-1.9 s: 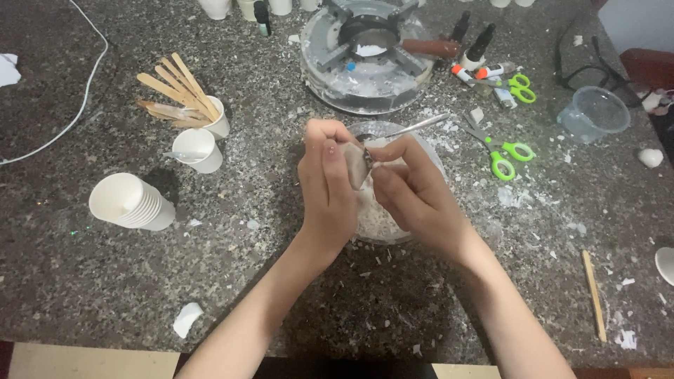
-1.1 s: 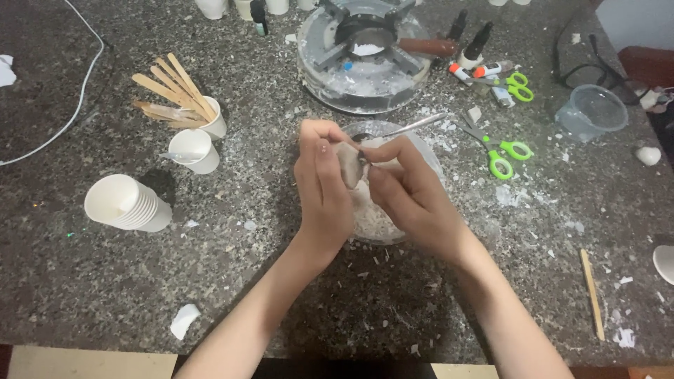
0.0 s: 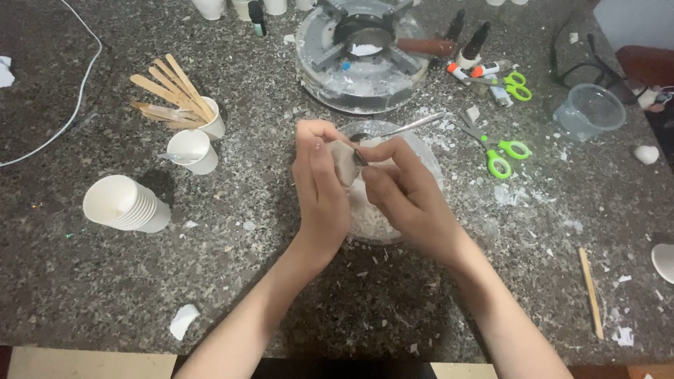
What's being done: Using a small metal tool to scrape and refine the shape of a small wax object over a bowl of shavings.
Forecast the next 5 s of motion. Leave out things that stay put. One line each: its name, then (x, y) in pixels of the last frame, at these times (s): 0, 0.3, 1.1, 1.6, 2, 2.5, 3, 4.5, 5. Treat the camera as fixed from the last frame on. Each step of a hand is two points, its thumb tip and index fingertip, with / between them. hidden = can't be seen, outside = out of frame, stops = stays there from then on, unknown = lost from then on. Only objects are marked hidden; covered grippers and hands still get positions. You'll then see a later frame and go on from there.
small off-white wax figure: (343, 163) (336, 159) (337, 158) (339, 158) (340, 158) (334, 145) (332, 147) (341, 160) (341, 159)
small metal scraping blade: (358, 159) (344, 184) (351, 166) (353, 164) (359, 158) (379, 137) (340, 169) (362, 156) (359, 156)
left hand: (309, 145)/(343, 151) (297, 140)/(337, 142) (304, 142)/(341, 149) (304, 141)/(340, 152) (302, 137)/(339, 150) (333, 128)/(322, 126) (298, 120)/(337, 133) (300, 139)/(340, 140) (300, 141)/(339, 141)
right hand: (374, 173)/(355, 159) (356, 193)/(345, 162) (365, 176)/(347, 160) (368, 173)/(350, 161) (373, 169)/(354, 148) (390, 146)/(366, 152) (352, 175)/(351, 180) (374, 160)/(372, 172) (373, 167)/(370, 172)

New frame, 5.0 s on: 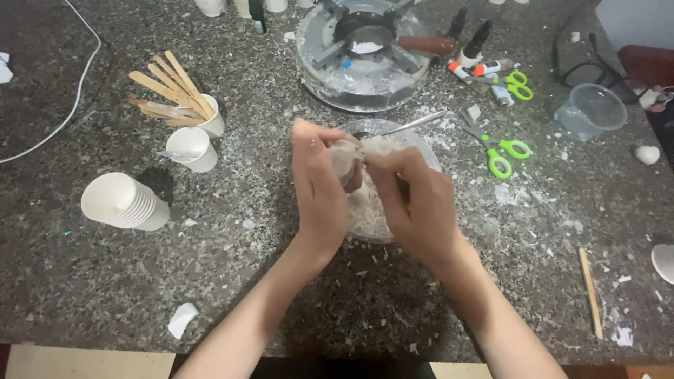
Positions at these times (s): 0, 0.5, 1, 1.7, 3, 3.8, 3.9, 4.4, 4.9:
small metal scraping blade: (362, 156) (352, 171) (345, 177) (364, 158) (341, 182) (349, 178) (341, 181) (348, 180) (353, 173)
right hand: (376, 167)/(373, 172) (364, 174)/(361, 187) (356, 180)/(360, 192) (377, 166)/(374, 171) (357, 187)/(358, 192) (363, 177)/(368, 183) (353, 190)/(360, 193) (360, 183)/(363, 190) (363, 178)/(364, 183)

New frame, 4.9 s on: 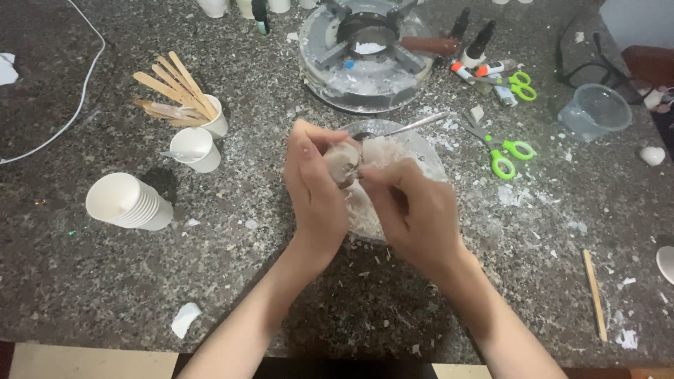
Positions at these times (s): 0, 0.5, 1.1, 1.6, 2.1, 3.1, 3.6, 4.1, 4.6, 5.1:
small metal scraping blade: (355, 173) (349, 179) (343, 183) (386, 142) (351, 172) (356, 162) (347, 177) (345, 186) (396, 133) (347, 180)
left hand: (293, 146)/(346, 144) (292, 145)/(342, 143) (288, 145)/(337, 141) (296, 148)/(343, 147) (295, 149)/(340, 147) (302, 148)/(344, 146) (300, 141)/(343, 139) (305, 148)/(345, 140) (302, 156)/(346, 146) (305, 151)/(343, 143)
right hand: (365, 178)/(366, 183) (363, 181)/(365, 192) (360, 186)/(360, 193) (399, 150)/(392, 164) (365, 179)/(366, 184) (371, 174)/(374, 180) (356, 187)/(361, 189) (359, 194)/(362, 193) (406, 146)/(406, 144) (363, 188)/(367, 190)

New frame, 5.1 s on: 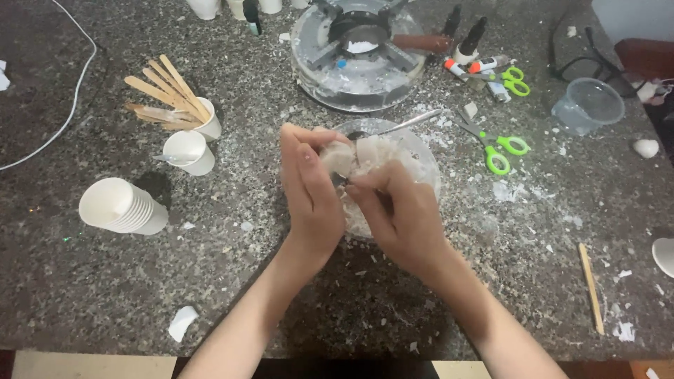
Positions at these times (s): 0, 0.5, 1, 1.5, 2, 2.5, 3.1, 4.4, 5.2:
small off-white wax figure: (337, 159) (340, 166) (339, 160) (347, 169) (338, 165) (341, 166) (345, 143) (340, 39) (356, 38)
small metal scraping blade: (341, 180) (357, 171) (345, 180) (374, 146) (342, 186) (347, 179) (349, 157) (345, 85) (375, 40)
left hand: (296, 152)/(335, 143) (299, 158)/(344, 147) (299, 152)/(340, 145) (304, 161)/(347, 150) (296, 153)/(337, 148) (297, 155)/(340, 150) (315, 130)/(343, 135) (296, 16)/(332, 17) (325, 15)/(361, 24)
right hand: (357, 188)/(361, 189) (367, 178)/(368, 181) (360, 187)/(364, 189) (387, 154)/(383, 160) (359, 196)/(364, 190) (363, 188)/(367, 187) (365, 166)/(369, 160) (359, 101)/(360, 58) (378, 52)/(364, 37)

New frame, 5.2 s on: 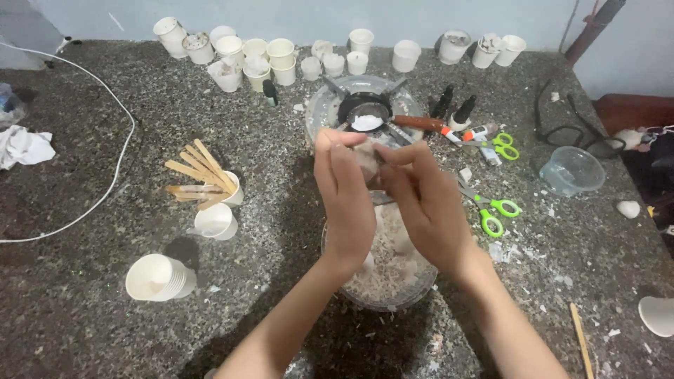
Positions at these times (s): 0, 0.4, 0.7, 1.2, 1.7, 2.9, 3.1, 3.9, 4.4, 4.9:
small metal scraping blade: (379, 159) (381, 159) (371, 174) (377, 167) (380, 166) (373, 172) (378, 167) (373, 174) (374, 182) (374, 182)
left hand: (340, 146)/(367, 149) (341, 147)/(371, 156) (333, 145)/(366, 155) (333, 148)/(363, 160) (330, 147)/(362, 163) (331, 150)/(352, 152) (329, 149)/(357, 153) (320, 147)/(349, 149) (316, 146)/(340, 149) (313, 145)/(341, 148)
right hand: (381, 169)/(370, 155) (383, 187)/(372, 157) (383, 181)/(373, 158) (384, 180)/(367, 152) (389, 172)/(370, 152) (382, 184)/(377, 173) (387, 179)/(386, 177) (386, 184)/(374, 171) (381, 195)/(370, 170) (378, 196)/(368, 170)

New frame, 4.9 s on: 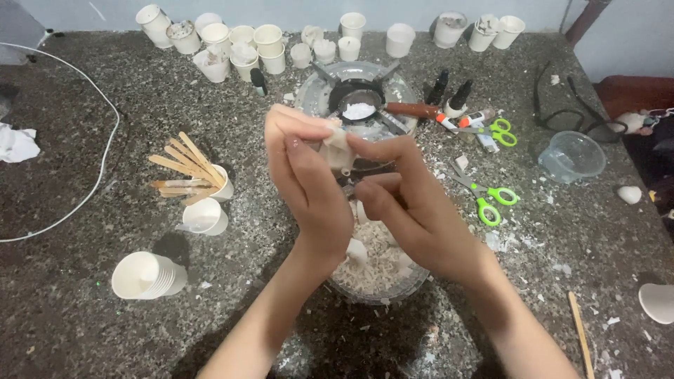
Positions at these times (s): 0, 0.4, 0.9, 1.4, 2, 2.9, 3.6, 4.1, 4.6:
small off-white wax figure: (337, 149) (336, 152) (334, 147) (331, 149) (338, 140) (334, 125) (344, 129) stops
small metal scraping blade: (360, 173) (360, 167) (354, 174) (352, 173) (381, 145) (344, 153) (352, 146) stops
left hand: (294, 135)/(324, 138) (297, 137)/(326, 139) (289, 133)/(321, 138) (290, 138)/(320, 142) (299, 105)/(347, 126) (304, 117)/(324, 115) (313, 122)/(333, 113) stops
right hand: (365, 187)/(354, 160) (368, 180)/(365, 170) (367, 183)/(359, 169) (361, 183)/(360, 173) (387, 164)/(379, 139) (367, 169)/(356, 163) (374, 161)/(363, 165) stops

